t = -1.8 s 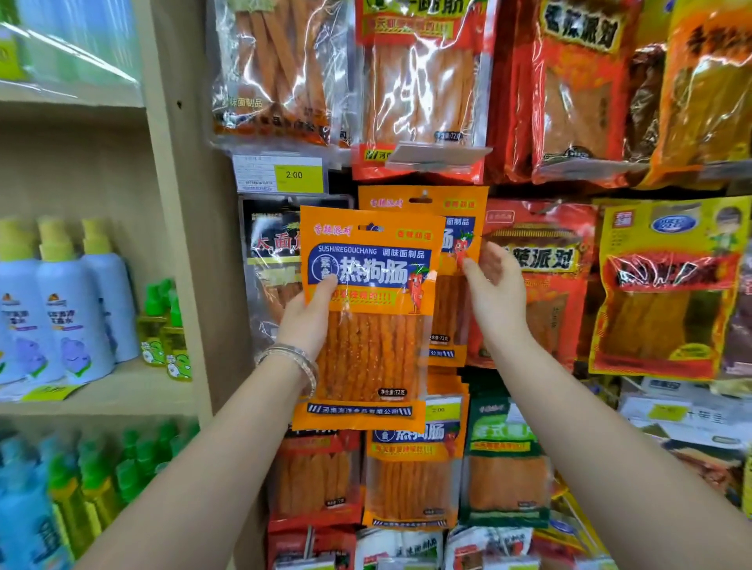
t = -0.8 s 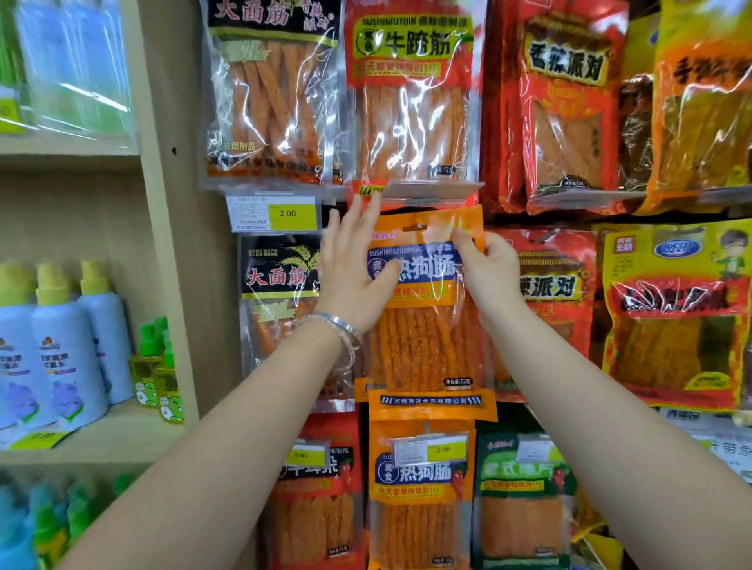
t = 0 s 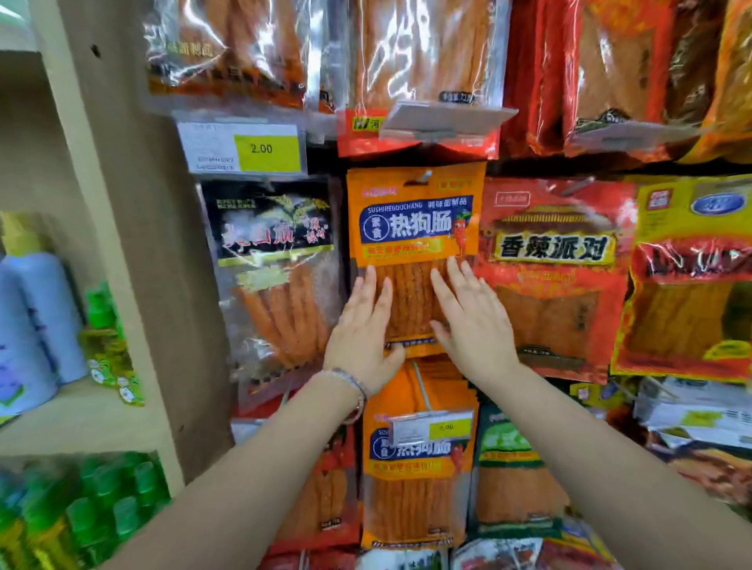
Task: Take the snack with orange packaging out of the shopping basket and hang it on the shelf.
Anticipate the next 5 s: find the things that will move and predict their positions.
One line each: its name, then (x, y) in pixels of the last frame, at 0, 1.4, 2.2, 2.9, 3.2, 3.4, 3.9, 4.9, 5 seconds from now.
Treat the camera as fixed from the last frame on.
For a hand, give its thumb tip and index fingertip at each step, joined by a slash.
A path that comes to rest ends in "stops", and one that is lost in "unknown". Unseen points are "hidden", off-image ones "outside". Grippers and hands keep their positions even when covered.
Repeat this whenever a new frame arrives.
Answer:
right hand: (439, 326)/(439, 273) outside outside outside outside outside outside outside outside

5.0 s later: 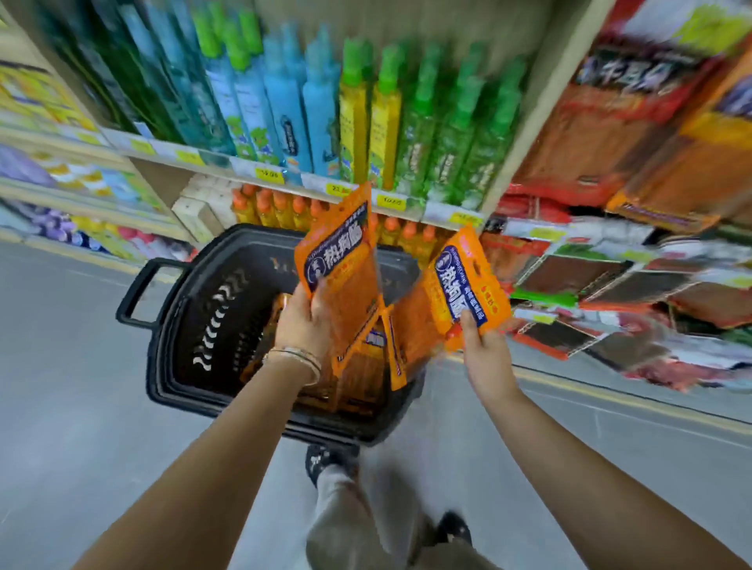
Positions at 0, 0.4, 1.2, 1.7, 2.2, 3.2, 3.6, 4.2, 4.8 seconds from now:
orange snack packet: (344, 280) (568, 254) outside outside outside outside outside outside outside
orange snack packet: (437, 308) outside outside outside hidden hidden hidden hidden hidden
left hand: (320, 278)/(323, 283) (539, 213)/(514, 215) outside outside outside unknown
right hand: (465, 312)/(457, 309) outside unknown

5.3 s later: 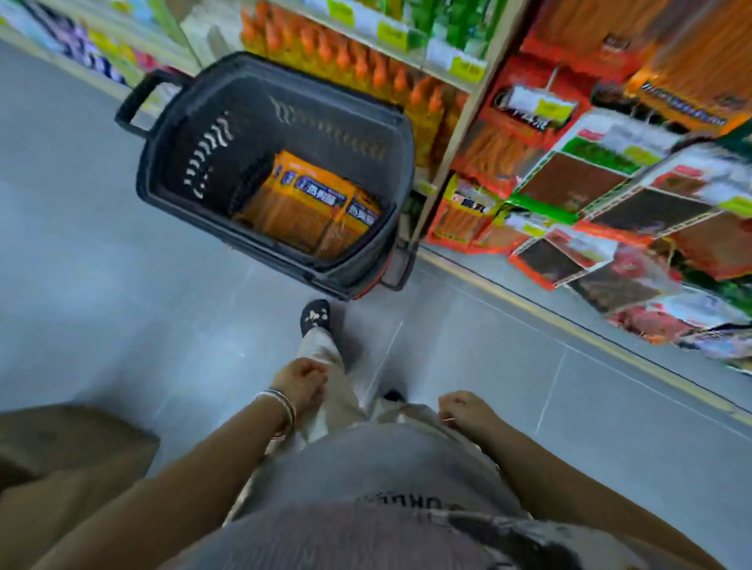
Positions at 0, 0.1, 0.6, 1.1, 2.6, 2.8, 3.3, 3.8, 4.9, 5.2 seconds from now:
orange snack packet: (305, 209) (305, 209) (305, 209) (306, 211) (253, 196) (255, 186) (265, 144) (419, 118) outside outside
orange snack packet: hidden hidden hidden hidden (311, 212) (319, 209) (351, 172) (563, 170) hidden hidden
left hand: (317, 377)/(325, 376) (296, 369)/(305, 366) (225, 214)/(238, 211) (243, 185)/(247, 178) (246, 195)/(239, 198) (248, 191)/(247, 186) (254, 124)/(257, 136) (404, 86)/(384, 98) unknown
right hand: (442, 410)/(444, 413) (426, 386)/(426, 389) (322, 203)/(319, 206) (311, 216)/(322, 227) (300, 213)/(329, 228) (302, 213)/(326, 220) (356, 171)/(358, 176) (582, 185)/(576, 175) unknown

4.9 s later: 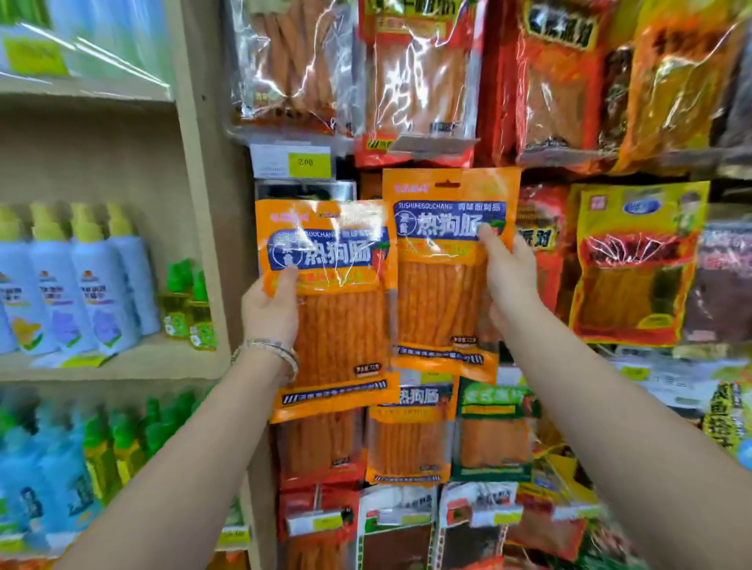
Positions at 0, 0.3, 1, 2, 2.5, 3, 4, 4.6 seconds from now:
orange snack packet: (330, 308) (354, 284) (395, 285) (431, 247) (413, 242) (396, 238) hidden hidden
orange snack packet: (448, 275) (434, 260) (444, 233) hidden hidden hidden hidden hidden
left hand: (289, 264)/(300, 285) (304, 246)/(318, 262) (342, 253)/(353, 269) (399, 224)/(383, 167) (394, 320)/(385, 266) (398, 301)/(380, 261) outside outside
right hand: (479, 225)/(475, 225) (450, 215)/(444, 215) (454, 234)/(467, 232) (456, 192)/(451, 203) (426, 292)/(426, 252) (414, 273)/(415, 241) outside outside

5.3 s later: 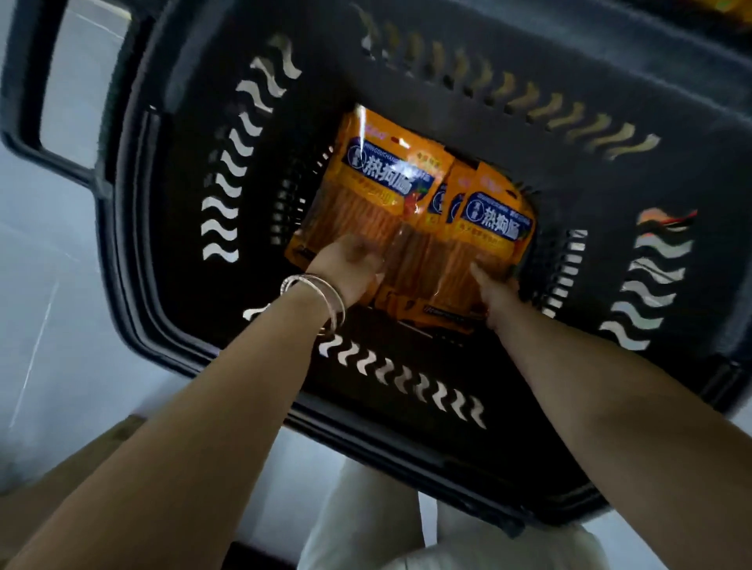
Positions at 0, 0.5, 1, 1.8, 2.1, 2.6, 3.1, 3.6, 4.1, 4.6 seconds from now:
orange snack packet: (479, 249) (470, 259) (374, 243) (372, 213) (519, 252) hidden hidden hidden hidden hidden
orange snack packet: hidden hidden (469, 249) (507, 271) outside hidden hidden hidden hidden hidden
left hand: (374, 254)/(381, 257) (378, 246)/(364, 240) (361, 250)/(356, 253) (361, 262)/(366, 234) (528, 217)/(450, 180) unknown
right hand: (469, 259)/(501, 273) (458, 259)/(477, 254) (472, 252)/(485, 254) (478, 273)/(506, 255) outside unknown

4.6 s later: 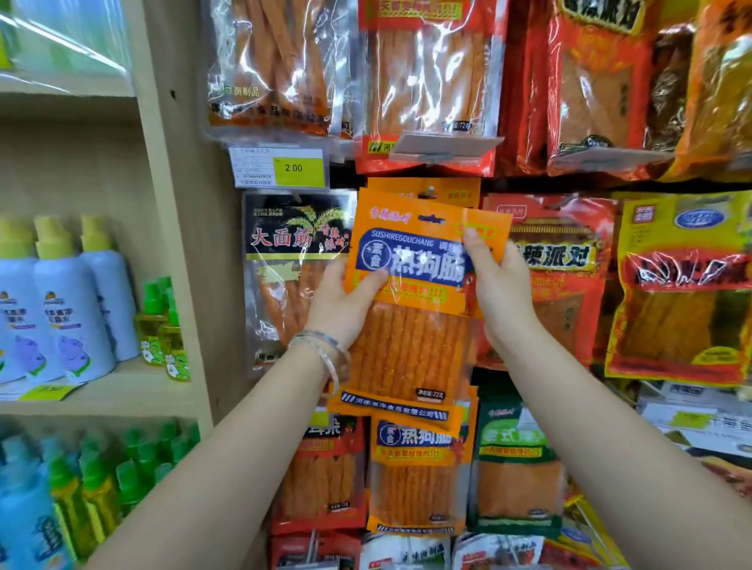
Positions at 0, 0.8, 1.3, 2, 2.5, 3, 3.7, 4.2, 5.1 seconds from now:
orange snack packet: (417, 310) (422, 279) (420, 265) (417, 265) hidden hidden hidden hidden hidden
left hand: (381, 269)/(375, 262) (411, 258)/(395, 195) (412, 340)/(396, 280) (402, 351)/(397, 324) outside outside outside outside outside
right hand: (467, 230)/(459, 234) (468, 219)/(483, 216) (439, 332)/(450, 281) (453, 352)/(450, 328) outside outside outside outside outside

